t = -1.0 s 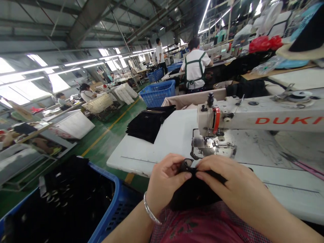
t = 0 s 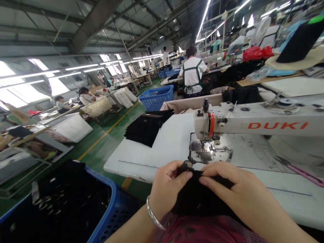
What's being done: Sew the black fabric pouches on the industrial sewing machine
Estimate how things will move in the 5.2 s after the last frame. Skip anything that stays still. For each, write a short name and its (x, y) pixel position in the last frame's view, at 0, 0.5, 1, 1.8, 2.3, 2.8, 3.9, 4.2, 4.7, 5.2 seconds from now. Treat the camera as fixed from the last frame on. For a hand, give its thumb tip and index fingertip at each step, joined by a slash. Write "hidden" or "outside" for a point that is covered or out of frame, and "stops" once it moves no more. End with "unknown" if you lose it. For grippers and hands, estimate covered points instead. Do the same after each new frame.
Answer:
black fabric pouch with zipper: (197, 194) (199, 196) (198, 196) (174, 181) (183, 161) (182, 158) (183, 156) (184, 154) (185, 155) (185, 156)
left hand: (193, 174)/(192, 170) (191, 174)/(189, 169) (190, 172)/(189, 168) (188, 159)/(187, 159) (201, 147)/(201, 145) (200, 150)/(205, 148) (200, 183)/(202, 153) (154, 146)/(167, 137) (202, 174)/(208, 170) (187, 159)/(186, 154)
right hand: (203, 179)/(203, 182) (205, 179)/(206, 181) (204, 179)/(206, 181) (192, 180)/(184, 177) (208, 159)/(202, 157) (207, 159)/(202, 157) (209, 167)/(202, 164) (211, 169)/(202, 166) (235, 171)/(220, 163) (215, 166)/(217, 167)

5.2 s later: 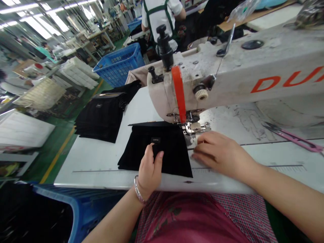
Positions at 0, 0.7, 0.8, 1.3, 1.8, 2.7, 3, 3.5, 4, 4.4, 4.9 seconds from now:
black fabric pouch with zipper: (156, 149) (156, 148) (156, 148) (156, 148) (156, 148) (156, 148) (156, 148) (155, 149) (154, 140) stops
left hand: (159, 152)/(158, 146) (159, 153)/(159, 146) (161, 154)/(162, 149) (165, 157)/(169, 155) (173, 166)/(183, 166) (180, 172)/(187, 164) (182, 173)/(187, 166) (184, 149)/(186, 137) (186, 172)/(186, 165) (180, 168)/(187, 164) (181, 167)/(189, 164)
right hand: (194, 154)/(197, 153) (193, 178)/(189, 180) (194, 178)/(189, 181) (197, 179)/(190, 179) (196, 180)/(190, 180) (198, 179)/(192, 181) (197, 181)/(191, 180) (197, 178)/(190, 177) (196, 173)/(187, 169) (200, 175)/(192, 173) (197, 176)/(189, 172)

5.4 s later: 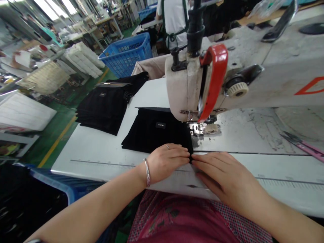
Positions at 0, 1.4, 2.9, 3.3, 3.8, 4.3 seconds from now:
black fabric pouch with zipper: (159, 132) (156, 107) (171, 173) (170, 170) (164, 174) (167, 173)
left hand: (185, 164)/(191, 163) (179, 126)/(185, 126) (181, 145)/(188, 134) (144, 170)/(133, 152) (133, 192)/(136, 170) (157, 221)/(162, 205)
right hand: (202, 174)/(192, 165) (203, 137)/(201, 134) (197, 147)/(189, 142) (199, 155)/(192, 145) (195, 206)/(187, 201) (205, 228)/(194, 214)

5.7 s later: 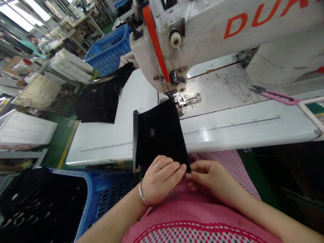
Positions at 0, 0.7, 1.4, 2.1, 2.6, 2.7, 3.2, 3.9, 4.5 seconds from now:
black fabric pouch with zipper: (160, 137) (159, 138) (156, 129) (153, 108) (153, 104) (153, 103) (153, 103) (151, 96) (149, 86)
left hand: (180, 175)/(188, 168) (178, 168)/(183, 164) (179, 161)/(183, 157) (174, 134)/(179, 131) (177, 124)/(177, 121) (176, 122)/(177, 121) (174, 122)/(178, 123) (169, 114)/(175, 114) (168, 103)/(173, 104)
right hand: (185, 175)/(188, 179) (187, 171)/(188, 183) (192, 160)/(181, 157) (187, 137)/(178, 132) (186, 131)/(180, 128) (186, 131)/(179, 127) (185, 132)/(177, 127) (184, 119)/(177, 115) (183, 114)/(178, 108)

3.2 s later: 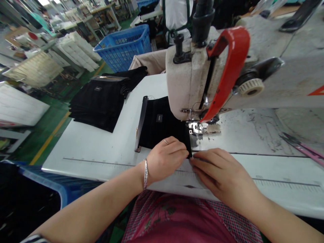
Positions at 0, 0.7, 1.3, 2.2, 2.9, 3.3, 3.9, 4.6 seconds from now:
black fabric pouch with zipper: (164, 124) (163, 114) (163, 101) (168, 177) (160, 158) (161, 156) (159, 145) (159, 145)
left hand: (187, 156)/(191, 156) (182, 143)/(189, 143) (180, 125)/(186, 127) (182, 154)/(191, 142) (184, 153)/(193, 152) (188, 153)/(191, 150) (190, 162)/(194, 151) (190, 172)/(194, 157)
right hand: (198, 170)/(189, 162) (197, 152)/(189, 144) (196, 142)/(191, 134) (203, 139)/(199, 137) (204, 168)/(196, 175) (205, 173)/(211, 179) (203, 161)/(208, 171) (206, 154)/(195, 155)

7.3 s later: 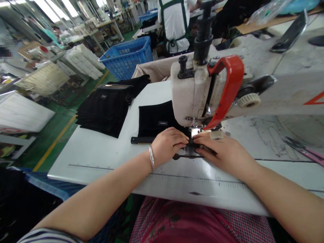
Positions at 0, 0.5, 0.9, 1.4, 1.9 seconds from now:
left hand: (186, 143)/(189, 144) (190, 141)/(191, 140) (190, 137)/(190, 136) (189, 136)/(189, 136) (187, 135)/(188, 136)
right hand: (201, 148)/(197, 144) (199, 146)/(197, 146) (199, 143)/(196, 141) stops

